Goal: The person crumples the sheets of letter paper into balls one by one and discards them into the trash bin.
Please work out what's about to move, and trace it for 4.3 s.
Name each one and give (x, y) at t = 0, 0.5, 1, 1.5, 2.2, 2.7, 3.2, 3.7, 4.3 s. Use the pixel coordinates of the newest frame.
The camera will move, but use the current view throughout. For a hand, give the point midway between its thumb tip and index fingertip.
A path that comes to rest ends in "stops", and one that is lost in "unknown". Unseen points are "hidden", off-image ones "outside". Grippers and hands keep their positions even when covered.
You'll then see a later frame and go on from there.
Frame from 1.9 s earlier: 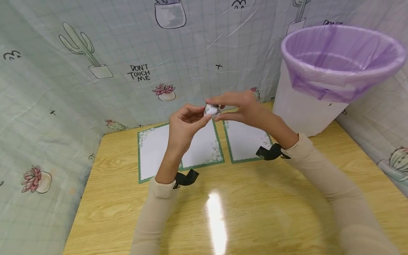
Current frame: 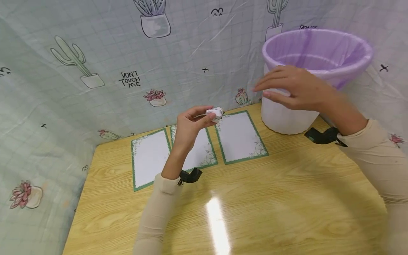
crumpled white paper ball: (215, 114) (222, 115) (221, 116) (222, 116) (223, 114) (239, 89) (254, 56) (265, 37) (277, 31)
left hand: (211, 112) (219, 111) (217, 112) (219, 113) (220, 111) (238, 85) (256, 54) (269, 33) (283, 25)
right hand: (258, 94) (343, 43) (367, 47) (364, 47) (369, 48) (367, 52) (364, 50) stops

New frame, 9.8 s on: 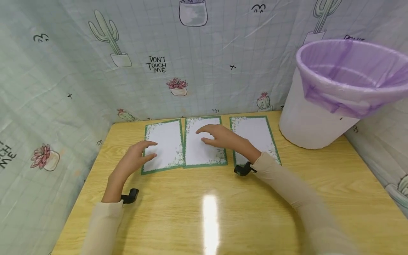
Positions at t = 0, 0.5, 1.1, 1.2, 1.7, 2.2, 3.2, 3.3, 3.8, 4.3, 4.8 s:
green-bordered letter paper: (163, 146) (163, 146) (163, 146) (163, 146) (165, 142) (164, 142) (159, 147) (159, 147) (156, 136) (166, 134) (168, 130)
left hand: (155, 151) (149, 150) (149, 152) (149, 152) (151, 151) (151, 152) (157, 143) (158, 143) (156, 134) (166, 133) (166, 127)
right hand: (197, 137) (179, 135) (173, 139) (173, 140) (173, 142) (173, 143) (159, 145) (159, 143) (160, 133) (163, 127) (167, 119)

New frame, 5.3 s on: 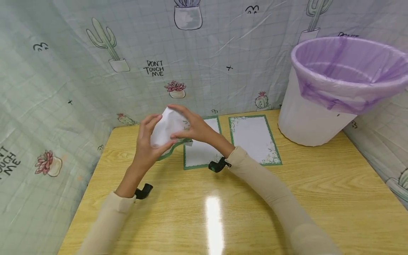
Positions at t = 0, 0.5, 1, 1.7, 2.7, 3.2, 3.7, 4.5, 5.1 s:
green-bordered letter paper: (169, 130) (172, 129) (176, 127) (188, 124) (187, 137) (188, 122) (188, 120) (193, 127) (193, 123)
left hand: (166, 130) (170, 127) (181, 127) (179, 129) (180, 142) (180, 125) (178, 115) (188, 126) (185, 121)
right hand: (169, 121) (172, 127) (174, 126) (183, 122) (199, 134) (194, 109) (187, 120) (196, 124) (195, 124)

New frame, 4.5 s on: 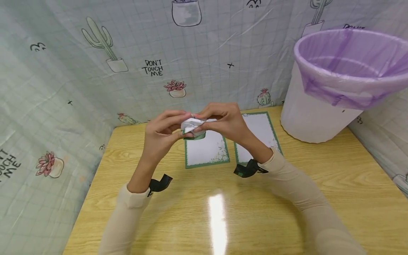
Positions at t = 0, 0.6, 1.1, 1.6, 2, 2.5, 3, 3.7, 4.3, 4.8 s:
green-bordered letter paper: (193, 127) (193, 124) (195, 128) (202, 124) (200, 128) (203, 126) (202, 130) (201, 119) (196, 119) (200, 119)
left hand: (188, 127) (185, 121) (187, 125) (196, 127) (197, 131) (202, 128) (206, 139) (198, 116) (194, 115) (197, 116)
right hand: (196, 125) (194, 125) (195, 129) (202, 125) (199, 129) (198, 130) (198, 138) (195, 120) (194, 122) (198, 118)

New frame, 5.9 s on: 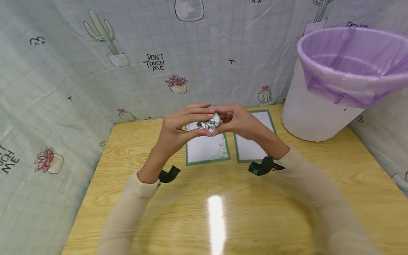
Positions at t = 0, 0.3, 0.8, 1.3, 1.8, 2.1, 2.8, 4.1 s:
green-bordered letter paper: (210, 123) (202, 113) (204, 114) (208, 113) (205, 110) (205, 108) (207, 117) (217, 107)
left hand: (208, 126) (202, 117) (206, 117) (206, 116) (204, 109) (203, 108) (206, 119) (211, 106)
right hand: (205, 122) (209, 111) (212, 111) (210, 116) (206, 111) (207, 109) (211, 115) (213, 107)

